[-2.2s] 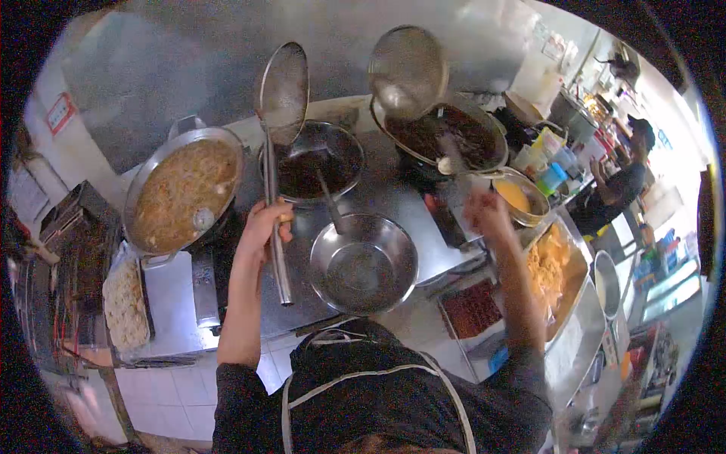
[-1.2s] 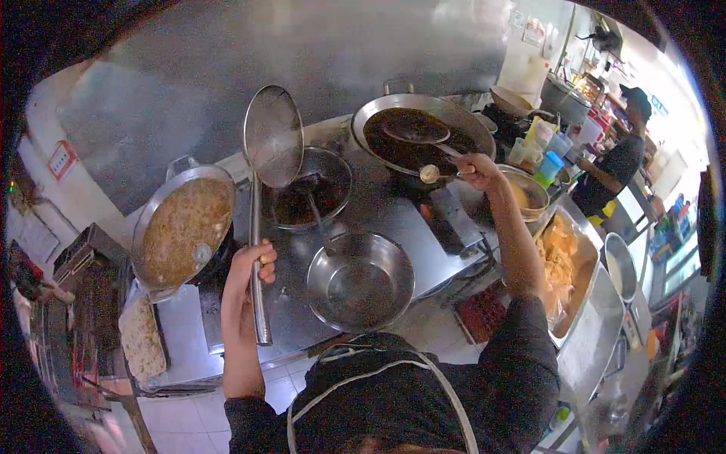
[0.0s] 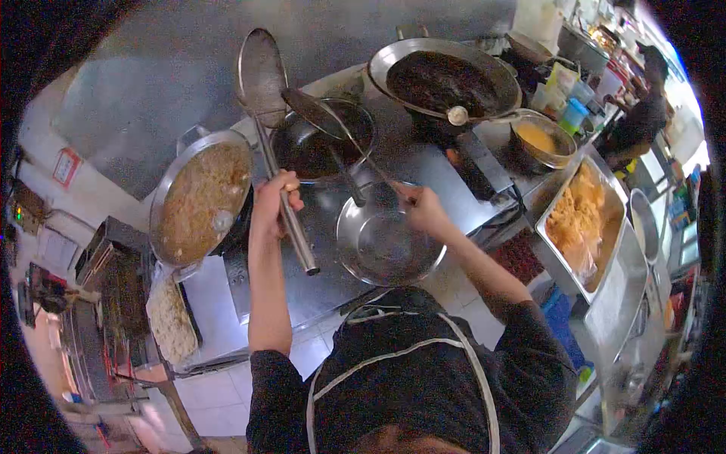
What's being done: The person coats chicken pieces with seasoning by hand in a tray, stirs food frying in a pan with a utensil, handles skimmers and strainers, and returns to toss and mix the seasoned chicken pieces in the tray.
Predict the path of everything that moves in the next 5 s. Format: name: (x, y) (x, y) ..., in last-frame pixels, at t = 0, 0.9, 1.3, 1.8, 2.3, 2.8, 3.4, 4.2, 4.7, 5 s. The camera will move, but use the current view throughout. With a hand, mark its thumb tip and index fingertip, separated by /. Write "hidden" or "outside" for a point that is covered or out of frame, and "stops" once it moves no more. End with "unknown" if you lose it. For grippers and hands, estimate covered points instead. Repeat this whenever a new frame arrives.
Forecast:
large mesh strainer with long steel handle: (262, 100) (293, 88) (283, 86) (256, 79) (285, 85) (314, 82) (357, 154) (505, 236) (371, 257) (412, 246)
smaller dark mesh skimmer: (318, 116) (435, 71) (459, 53) (327, 105) (319, 134) (324, 146) stops
empty shiny steel bowl: (389, 235) (389, 235) (389, 235) (389, 235) (389, 235) (389, 235) (389, 235) (355, 301) (328, 314) (345, 286)
left hand: (291, 172)/(288, 175) (295, 177)/(298, 178) (286, 177)/(287, 178) (271, 196)/(270, 190) (284, 216)/(286, 209) (304, 240)/(302, 229) (390, 277)/(393, 260) (328, 337)/(329, 333) (313, 345)/(318, 346) (335, 320)/(336, 319)
right hand: (408, 205)/(394, 182) (532, 145)/(524, 140) (515, 133)/(512, 130) (394, 189)/(384, 175) (390, 191)/(386, 166) (414, 211)/(418, 190) (374, 324)/(378, 309) (540, 404)/(548, 385) (476, 378)/(483, 362) (477, 397)/(479, 382)

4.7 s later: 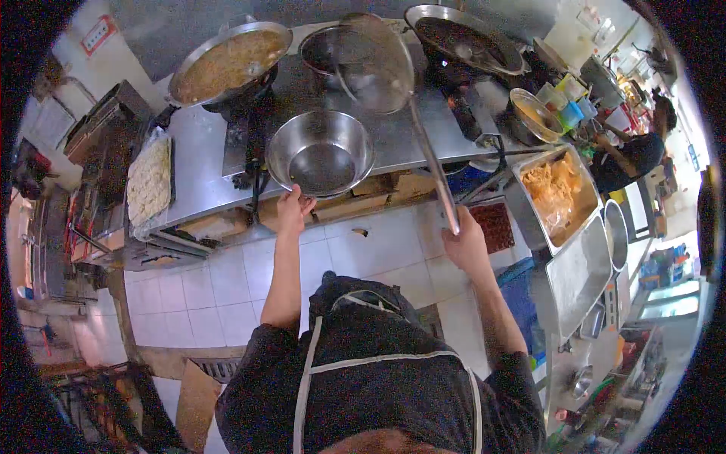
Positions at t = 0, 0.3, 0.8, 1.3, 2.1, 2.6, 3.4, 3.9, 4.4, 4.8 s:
large mesh strainer with long steel handle: (383, 77) (421, 65) (363, 114) (436, 36) (401, 43) (382, 55) (386, 39) (377, 22) (385, 41) (358, 61)
empty shiny steel bowl: (320, 153) (341, 139) (354, 126) (354, 126) (348, 127) (338, 121) (335, 120) (335, 120) (342, 120) (344, 122)
left hand: (295, 183)/(298, 188) (320, 170)/(321, 174) (323, 179)/(331, 178) (326, 224)/(330, 220) (337, 159)/(335, 162) (318, 151)/(319, 154) (298, 228)/(305, 227) (325, 171)/(331, 173) (333, 157)/(333, 160) (334, 173)/(344, 179)
right hand: (447, 230)/(455, 213) (450, 233)/(452, 221) (389, 259)/(391, 253) (476, 139)/(481, 104) (458, 134)/(458, 96) (413, 216)/(428, 179) (453, 119)/(445, 83) (439, 106)/(435, 71) (444, 129)/(440, 90) (369, 207)/(383, 180)

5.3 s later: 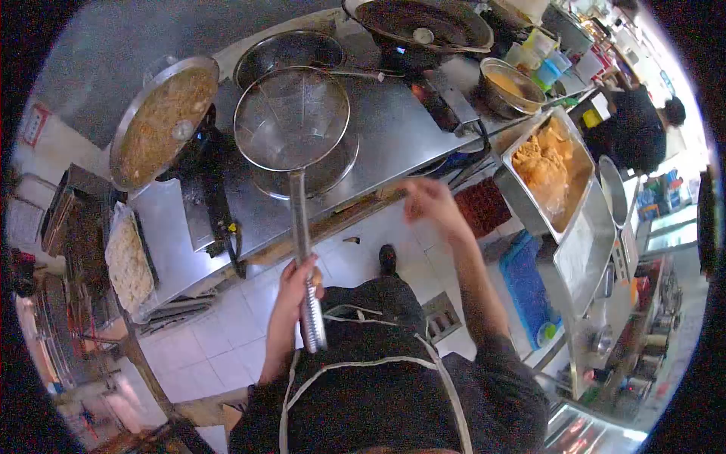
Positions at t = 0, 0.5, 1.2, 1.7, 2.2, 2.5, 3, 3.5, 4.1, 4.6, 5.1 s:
large mesh strainer with long steel handle: (293, 131) (307, 144) (302, 151) (301, 154) (297, 154) (302, 154) (303, 145) stops
smaller dark mesh skimmer: (291, 73) (302, 66) (308, 38) (315, 52) (306, 71) (301, 71) (301, 71) (301, 71) hidden hidden hidden
left hand: (312, 258)/(316, 260) (332, 280)/(341, 283) (329, 290)/(336, 282) (317, 285)/(335, 277) (330, 292)/(335, 283) (316, 290)/(326, 281) (344, 304)/(341, 302) (352, 308)/(353, 310) (544, 192)/(541, 187) (567, 185)/(565, 180) (569, 189)/(565, 185)
right hand: (410, 185)/(402, 190) (392, 84)/(401, 62) (370, 67)/(373, 70) (329, 66)/(329, 69) (322, 85)/(321, 87) (369, 92)/(376, 80) (442, 205)/(436, 211) (478, 282)/(476, 282) (572, 205)/(566, 204) (577, 204)/(584, 191) (576, 185)/(576, 181)

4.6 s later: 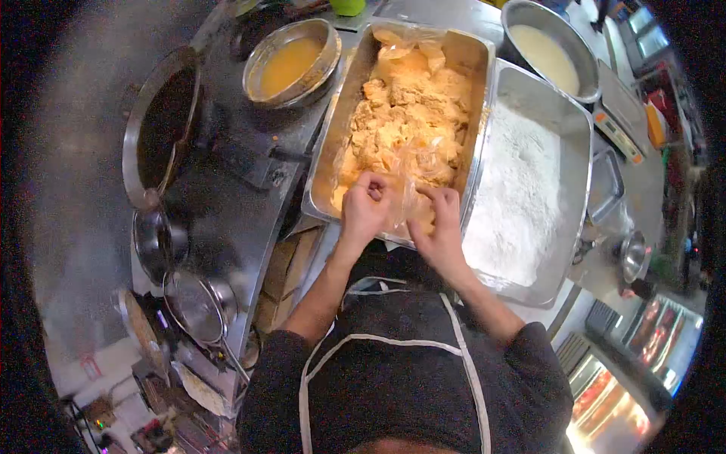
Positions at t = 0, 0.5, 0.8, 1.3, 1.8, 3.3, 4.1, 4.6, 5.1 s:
left hand: (392, 193)/(385, 185) (390, 207)/(393, 189) (356, 158)/(363, 149) (326, 140)/(367, 139) (340, 147)/(366, 153) (463, 171)/(423, 135) (455, 178)/(432, 161) (322, 152)/(337, 144) (385, 184)/(361, 140)
right hand: (421, 221)/(426, 186) (402, 189)/(401, 178) (357, 173)/(356, 161) (351, 188)/(358, 183) (337, 214)/(342, 208) (622, 308)/(628, 312) (623, 323)/(625, 318) (405, 203)/(414, 191) (394, 165)/(393, 169)

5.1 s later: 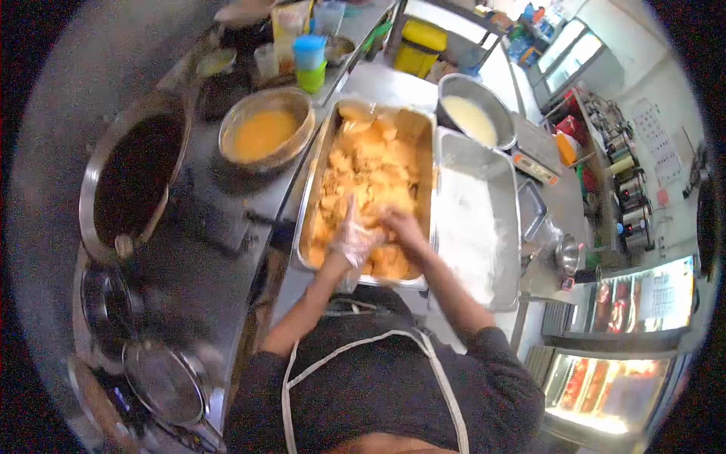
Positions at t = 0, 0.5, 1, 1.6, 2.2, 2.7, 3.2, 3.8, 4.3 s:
chicken pieces coated in orange seasoning: (369, 184) (369, 184) (369, 184) (369, 184) (369, 184) (369, 184) (369, 191) (365, 203) (366, 202)
left hand: (375, 231)/(352, 196) (379, 217)/(366, 195) (381, 224)/(372, 214) (381, 218)/(367, 209) (323, 224)/(324, 221) (339, 204)/(330, 198) (349, 180)/(331, 164) (364, 168)/(333, 147) (364, 176)/(338, 162)
right hand: (384, 214)/(380, 219) (391, 220)/(384, 212) (392, 196)/(379, 197) (401, 145)/(389, 143) (366, 125)/(367, 126) (376, 127)/(372, 127) (384, 198)/(383, 197) (370, 136)/(369, 134) (374, 141)/(369, 141)

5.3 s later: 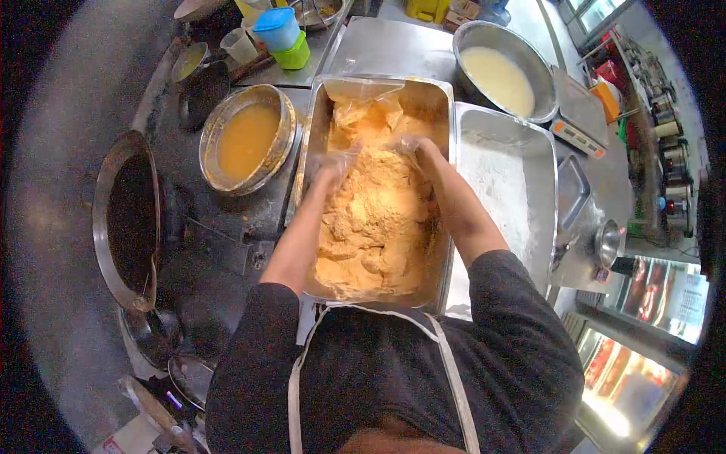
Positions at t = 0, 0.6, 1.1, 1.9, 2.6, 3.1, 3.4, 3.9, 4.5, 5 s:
chicken pieces coated in orange seasoning: (377, 193) (378, 199) (375, 193) (372, 180) (375, 230) (370, 240) (376, 202) (365, 218) (368, 223) (365, 193)
left hand: (355, 154)/(350, 150) (335, 190)/(338, 173) (345, 169)/(351, 165) (339, 160)/(347, 158) (356, 231)/(353, 226) (356, 224)/(358, 216) (365, 200)/(366, 190) (361, 240)/(347, 204) (355, 218)/(355, 211) (376, 220)/(369, 208)
right hand: (397, 144)/(393, 149) (404, 167)/(399, 173) (409, 154)/(408, 154) (392, 171)/(384, 165) (396, 250)/(397, 240) (389, 232)/(378, 229) (407, 202)/(400, 194) (399, 232)/(404, 214) (384, 200)/(374, 198) (422, 203)/(421, 180)

